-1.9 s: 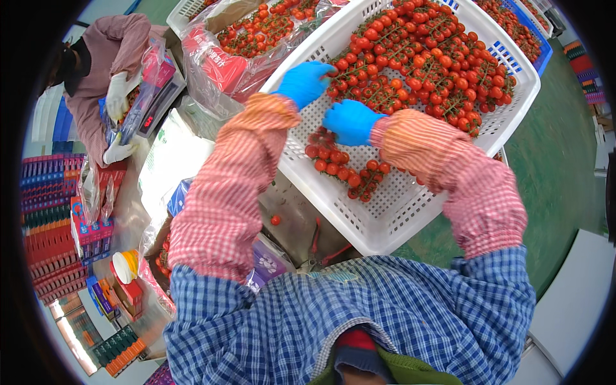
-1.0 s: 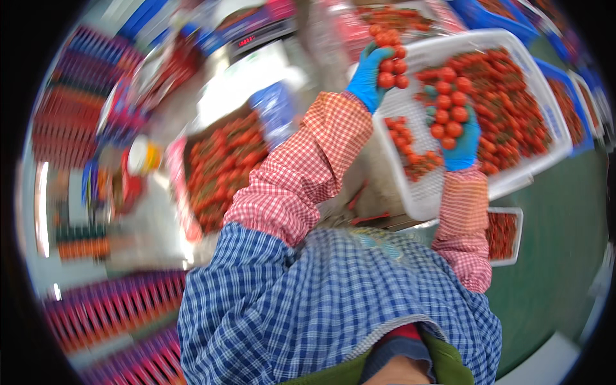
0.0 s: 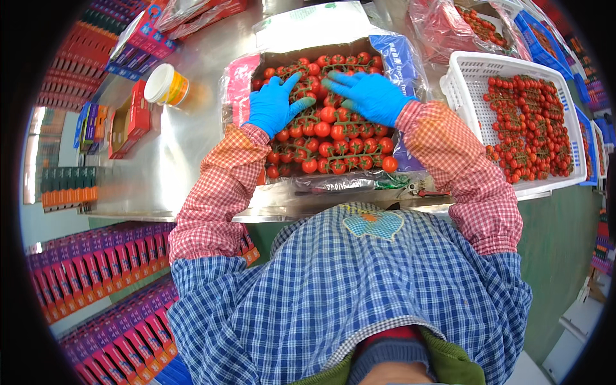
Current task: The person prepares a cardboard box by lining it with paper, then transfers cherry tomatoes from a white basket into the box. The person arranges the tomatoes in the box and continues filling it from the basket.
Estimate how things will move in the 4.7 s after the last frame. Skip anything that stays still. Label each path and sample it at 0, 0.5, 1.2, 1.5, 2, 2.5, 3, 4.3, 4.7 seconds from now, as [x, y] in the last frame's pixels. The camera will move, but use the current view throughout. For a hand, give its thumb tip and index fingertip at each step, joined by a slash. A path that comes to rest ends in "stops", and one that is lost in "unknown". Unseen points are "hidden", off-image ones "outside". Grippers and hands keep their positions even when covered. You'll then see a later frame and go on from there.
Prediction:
cherry tomato vine bunch: [358, 98] [359, 114] [371, 103] stops
cherry tomato vine bunch: [294, 98] [292, 115] [299, 120] stops
left hand: [308, 104]/[298, 76] [297, 143]/[300, 118] [346, 184]/[374, 150] [355, 172]/[383, 148] [325, 148]/[327, 97] [311, 158]/[313, 140] [280, 126]/[289, 110] [322, 150]/[319, 98] [342, 77]/[340, 51]
right hand: [348, 107]/[327, 81] [357, 130]/[332, 109] [397, 170]/[391, 147] [396, 158]/[390, 146] [393, 155]/[392, 141] [351, 169]/[341, 140] [308, 149]/[311, 136] [354, 160]/[347, 109] [504, 118]/[499, 101]

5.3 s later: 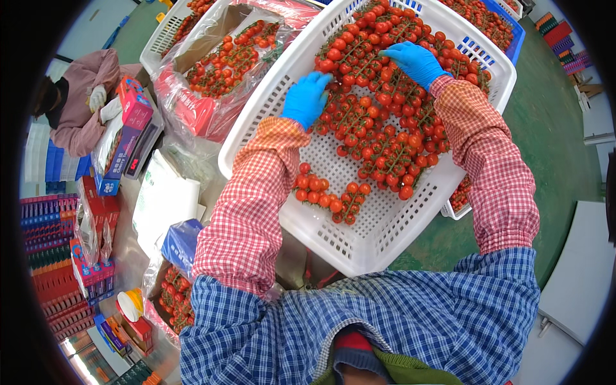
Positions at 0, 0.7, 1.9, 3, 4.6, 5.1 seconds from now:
cherry tomato vine bunch: [393, 64] [394, 20] [159, 264] [170, 277] hidden hidden
cherry tomato vine bunch: [327, 81] [345, 42] [167, 299] [173, 291] hidden hidden
left hand: [327, 94]/[330, 76] [348, 59]/[346, 56] [163, 296]/[165, 285] [168, 284]/[154, 265] [238, 161]/[248, 144] [350, 65]/[350, 64]
right hand: [392, 58]/[375, 51] [401, 26]/[393, 14] [153, 255]/[136, 239] [154, 267]/[136, 253] [411, 58]/[390, 51] [392, 33]/[382, 20]

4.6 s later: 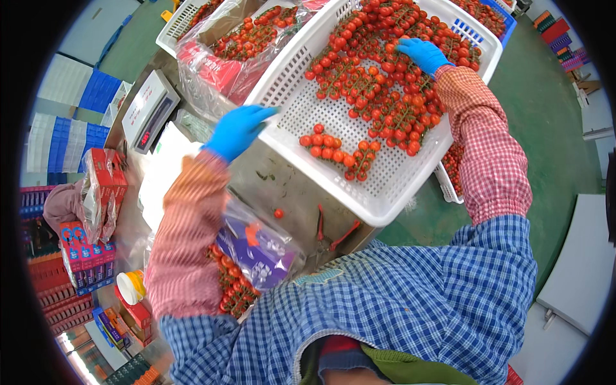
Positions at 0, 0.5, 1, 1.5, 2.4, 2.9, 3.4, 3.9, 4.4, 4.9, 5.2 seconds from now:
cherry tomato vine bunch: hidden hidden hidden hidden [423, 65] [407, 59] [470, 60] [493, 120] [485, 128] [414, 121] [238, 208]
cherry tomato vine bunch: hidden hidden hidden [399, 115] [399, 115] [399, 115] [399, 115] [399, 115] [399, 117] [304, 142] [210, 232]
small cherry tomato bunch: hidden hidden hidden hidden [377, 118] [382, 123] [380, 159] [384, 169] stops
left hand: [258, 126]/[270, 111] [359, 52]/[359, 52] [356, 52]/[351, 49] [388, 40]/[392, 35] [356, 54]/[368, 51] [370, 111]/[391, 113] [368, 158]/[381, 149] [374, 137]/[380, 128] [386, 116]/[396, 119] [300, 117]/[332, 115] [169, 205]/[195, 175]
right hand: [414, 50]/[395, 43] [399, 27]/[391, 16] [415, 12]/[409, 4] [462, 16]/[456, 11] [424, 66]/[415, 61] [407, 58]/[407, 59] [478, 57]/[472, 41] [505, 124]/[492, 100] [501, 134]/[488, 112] [436, 111]/[407, 90] [257, 180]/[229, 142]

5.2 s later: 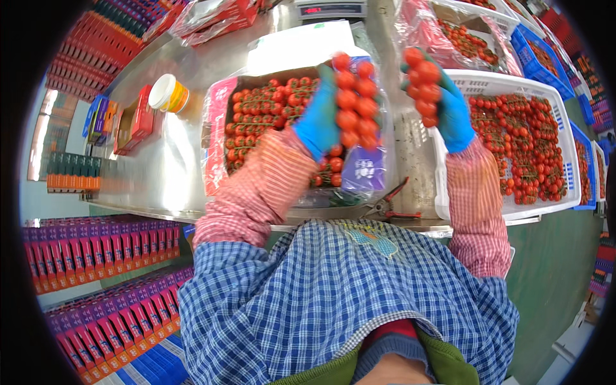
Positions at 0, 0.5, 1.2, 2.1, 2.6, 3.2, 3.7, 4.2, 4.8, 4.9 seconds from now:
cherry tomato vine bunch: [423, 86] [352, 84] [351, 90] stops
cherry tomato vine bunch: [356, 102] [290, 83] [282, 94] [298, 89] hidden hidden [313, 83] [320, 81] [293, 63] [287, 60]
white paper sheet: hidden hidden hidden hidden hidden [318, 268] [442, 278] [483, 309] [484, 343] [478, 351]
left hand: [322, 67]/[354, 67] [314, 89]/[318, 69] [283, 91]/[287, 72] [199, 154]/[200, 140] [255, 264]/[256, 258] [255, 251]/[255, 243] [307, 80]/[310, 71] [318, 72]/[314, 68] [235, 3]/[245, 1] [236, 2]/outside
right hand: [430, 83]/[418, 60] [345, 84]/[332, 68] [302, 103]/[297, 82] [312, 253]/[300, 247] [333, 212]/[333, 207] [353, 252]/[336, 247] [474, 252]/[471, 233] [494, 295]/[495, 282] [498, 312]/[497, 308] [496, 316]/[495, 312]

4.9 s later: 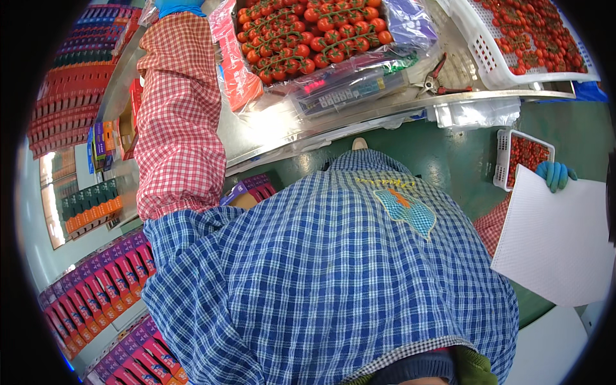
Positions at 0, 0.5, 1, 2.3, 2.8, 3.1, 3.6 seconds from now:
cherry tomato vine bunch: outside outside [545, 71] [522, 75] [522, 75] [522, 75] hidden
cherry tomato vine bunch: hidden hidden hidden [536, 40] [549, 49] outside [267, 16]
white paper sheet: [558, 239] [537, 274] [519, 238] [551, 226] [591, 235] [585, 223] [584, 223]
right hand: [564, 195]/[563, 190] [566, 221]/[564, 225] [572, 212]/[569, 204] [549, 132]/[533, 115] [589, 175]/[578, 149] [581, 147]/[573, 127] [578, 118]/[559, 95]

